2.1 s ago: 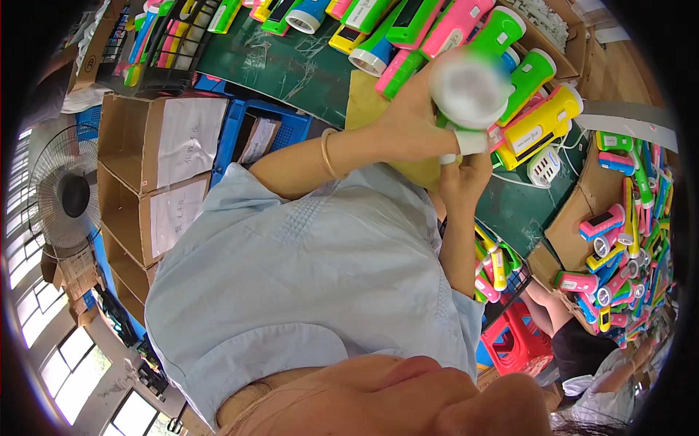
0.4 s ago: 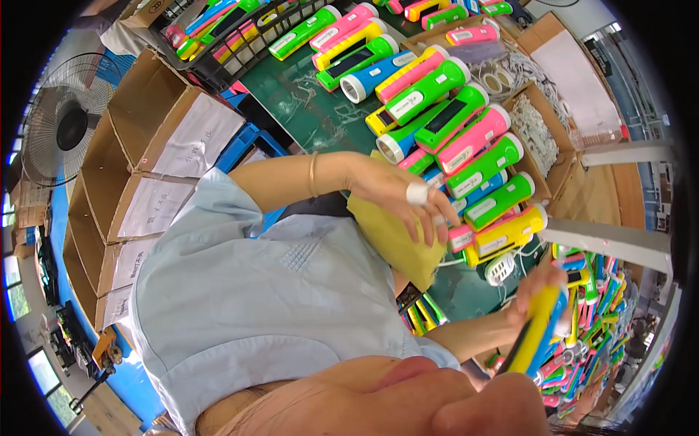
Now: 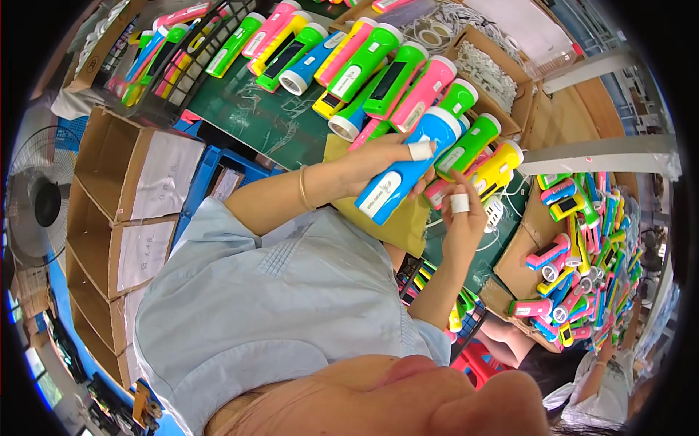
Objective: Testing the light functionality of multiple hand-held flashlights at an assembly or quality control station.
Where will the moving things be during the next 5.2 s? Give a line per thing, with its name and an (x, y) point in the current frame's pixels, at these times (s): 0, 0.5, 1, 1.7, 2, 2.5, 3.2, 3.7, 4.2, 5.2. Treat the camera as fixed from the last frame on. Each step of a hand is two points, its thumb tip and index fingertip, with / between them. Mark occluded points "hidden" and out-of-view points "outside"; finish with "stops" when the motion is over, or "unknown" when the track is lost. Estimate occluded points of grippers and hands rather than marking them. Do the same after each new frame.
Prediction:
blue and yellow flashlight: (408, 166) (410, 168) (429, 143) (423, 132) (424, 135) (427, 215) (408, 208) (415, 168) (404, 183) (416, 163)
white charging cable: (435, 222) (471, 249) (485, 239) (479, 227) (459, 223) (460, 230) (461, 237) (476, 236) (477, 235) (475, 230)
left hand: (430, 149)/(434, 158) (433, 139)/(434, 159) (445, 139)/(445, 122) (442, 107)/(450, 116) (430, 104)/(445, 112) (402, 254)/(443, 187) (401, 229)/(424, 181) (418, 200)/(414, 137) (418, 190)/(420, 150) (425, 183)/(419, 134)
right hand: (455, 189)/(454, 175) (435, 208)/(428, 201) (466, 200)/(459, 186) (436, 167)/(443, 160) (396, 219)/(398, 199) (385, 210)/(403, 181) (400, 214)/(410, 184) (431, 208)/(424, 213) (434, 203)/(427, 209) (431, 172)/(433, 178)

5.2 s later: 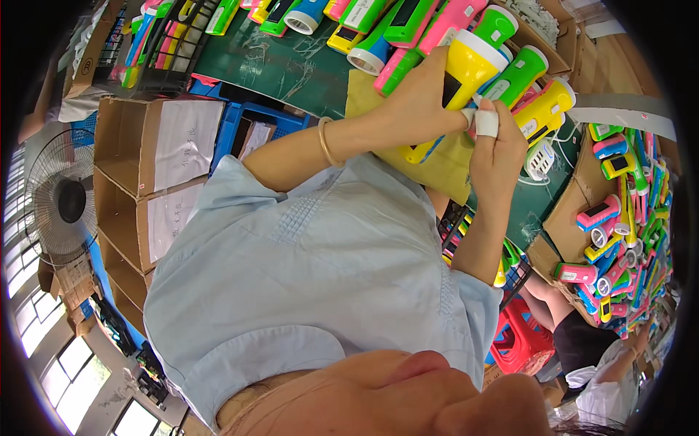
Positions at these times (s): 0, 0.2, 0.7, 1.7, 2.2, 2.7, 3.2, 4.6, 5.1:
blue and yellow flashlight: (454, 96) (458, 95) (457, 105) (457, 107) (450, 111) (617, 190) (629, 172) stops
green and pink flashlight: hidden hidden hidden hidden hidden hidden hidden (506, 152) (444, 101)
white charging cable: (529, 180) (529, 189) (514, 180) (522, 188) (511, 172) (572, 196) (565, 168) hidden (527, 204)
left hand: (466, 120)/(454, 64) (468, 123)/(460, 61) (482, 94)/(476, 65) (460, 86)/(470, 74) (428, 34)/(473, 67) outside outside (443, 111)/(476, 131) (467, 71)/(478, 94)
right hand: (473, 107)/(476, 113) (478, 108)/(480, 110) (455, 128)/(459, 106) (443, 124)/(482, 114) (455, 125)/(436, 116) (617, 195)/(613, 183) (624, 179)/(628, 176) (537, 146)/(546, 119) (496, 154)/(499, 132)

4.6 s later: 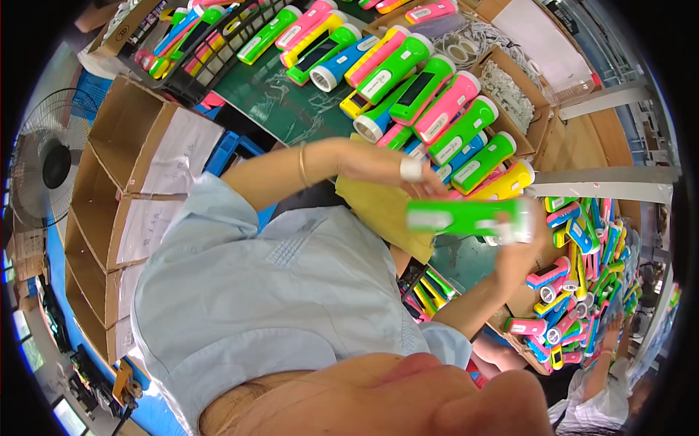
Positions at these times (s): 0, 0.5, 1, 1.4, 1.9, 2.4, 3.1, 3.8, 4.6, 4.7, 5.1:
green and pink flashlight: (470, 218) (426, 174) (432, 177) (450, 109) (439, 150) (439, 155) (434, 173) (428, 178) (427, 177) (428, 175) (428, 163)
white charging cable: hidden (482, 263) (482, 265) (447, 230) (499, 238) (495, 247) (476, 247) (477, 256) (490, 247) (490, 249) (488, 242)
left hand: (429, 182)/(448, 201) (449, 152)/(454, 171) (451, 164)/(455, 166) (483, 126)/(470, 98) (467, 122)/(470, 129) (467, 135)/(467, 131) (435, 200)/(467, 167) (431, 209)/(437, 153) (435, 199)/(437, 147) (434, 198)/(436, 145) (434, 192)/(437, 140)
right hand: (495, 214)/(506, 193) (460, 221)/(465, 203) (463, 226)/(462, 216) (481, 195)/(482, 190) (428, 204)/(433, 193) (450, 192)/(455, 180) (396, 215)/(433, 188) (433, 213)/(427, 217) (442, 193)/(441, 205) (440, 191)/(441, 204) (452, 216)/(450, 198)

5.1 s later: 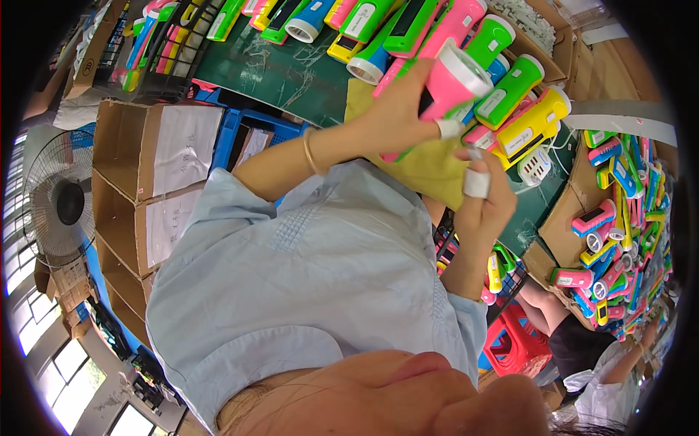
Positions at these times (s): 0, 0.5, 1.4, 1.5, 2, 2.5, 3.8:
green and pink flashlight: (441, 98) (457, 152) (429, 124) (432, 112) (451, 50) (476, 86) (459, 111)
white charging cable: (526, 190) (519, 182) (524, 200) (526, 199) (479, 174) (552, 160) (516, 198)
left hand: (454, 131)/(446, 69) (453, 180)/(463, 126) (451, 143)/(463, 110) (452, 132)/(464, 103) (489, 72)/(489, 55) (496, 42)/(525, 47) (485, 88)/(488, 92)
right hand: (480, 159)/(474, 137) (407, 162)/(463, 115) (492, 129)/(486, 114) (500, 115)/(490, 109) (529, 54)/(506, 68) (502, 114)/(471, 103) (467, 152)/(448, 151)

